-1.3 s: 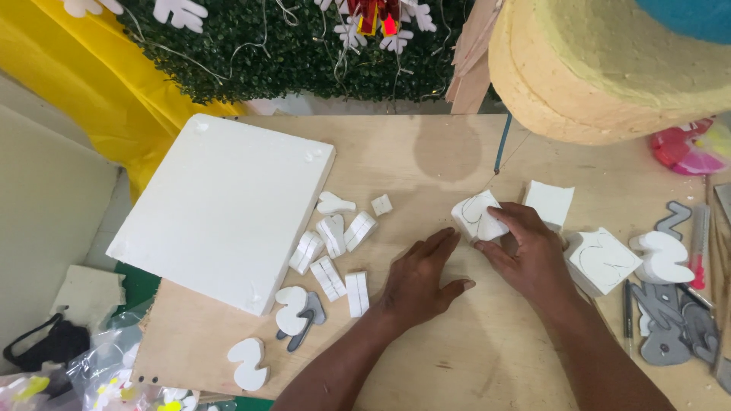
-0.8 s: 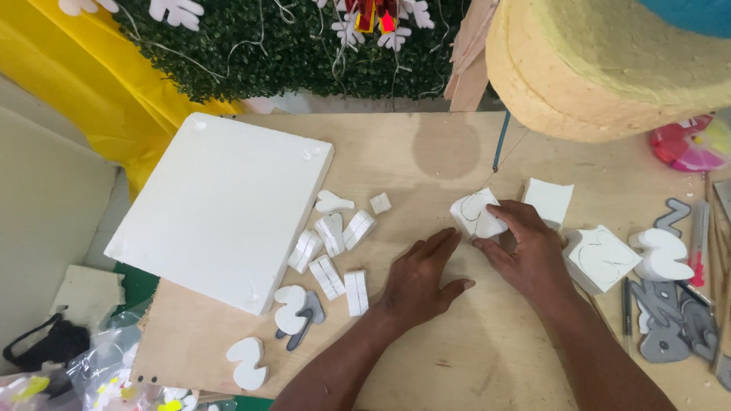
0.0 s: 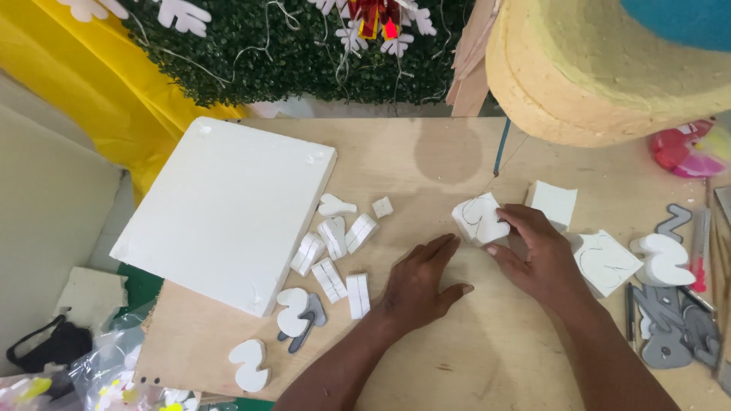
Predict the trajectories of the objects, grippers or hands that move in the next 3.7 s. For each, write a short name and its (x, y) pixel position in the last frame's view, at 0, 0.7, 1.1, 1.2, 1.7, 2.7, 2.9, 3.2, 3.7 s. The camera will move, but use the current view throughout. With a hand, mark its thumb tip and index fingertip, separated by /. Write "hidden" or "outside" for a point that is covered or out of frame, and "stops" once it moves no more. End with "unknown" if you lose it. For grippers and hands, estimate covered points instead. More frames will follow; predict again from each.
white foam block with a traced number outline: (481, 219) (480, 218) (480, 217) (480, 218) (480, 216) (495, 232) (495, 235) (500, 247) (485, 294)
left hand: (463, 286)/(456, 240) (462, 286)/(456, 240) (462, 287)/(456, 241) (463, 286)/(456, 240) (463, 286)/(456, 240) (465, 286)/(454, 242) (460, 279)/(453, 248) (457, 276)/(449, 251) (443, 277)/(459, 249)
right hand: (491, 244)/(499, 211) (498, 239)/(495, 213) (497, 238)/(495, 213) (497, 238)/(496, 215) (496, 234)/(497, 212) (515, 267)/(513, 239) (486, 275)/(516, 245) (496, 274)/(515, 254) (506, 324)/(494, 308)

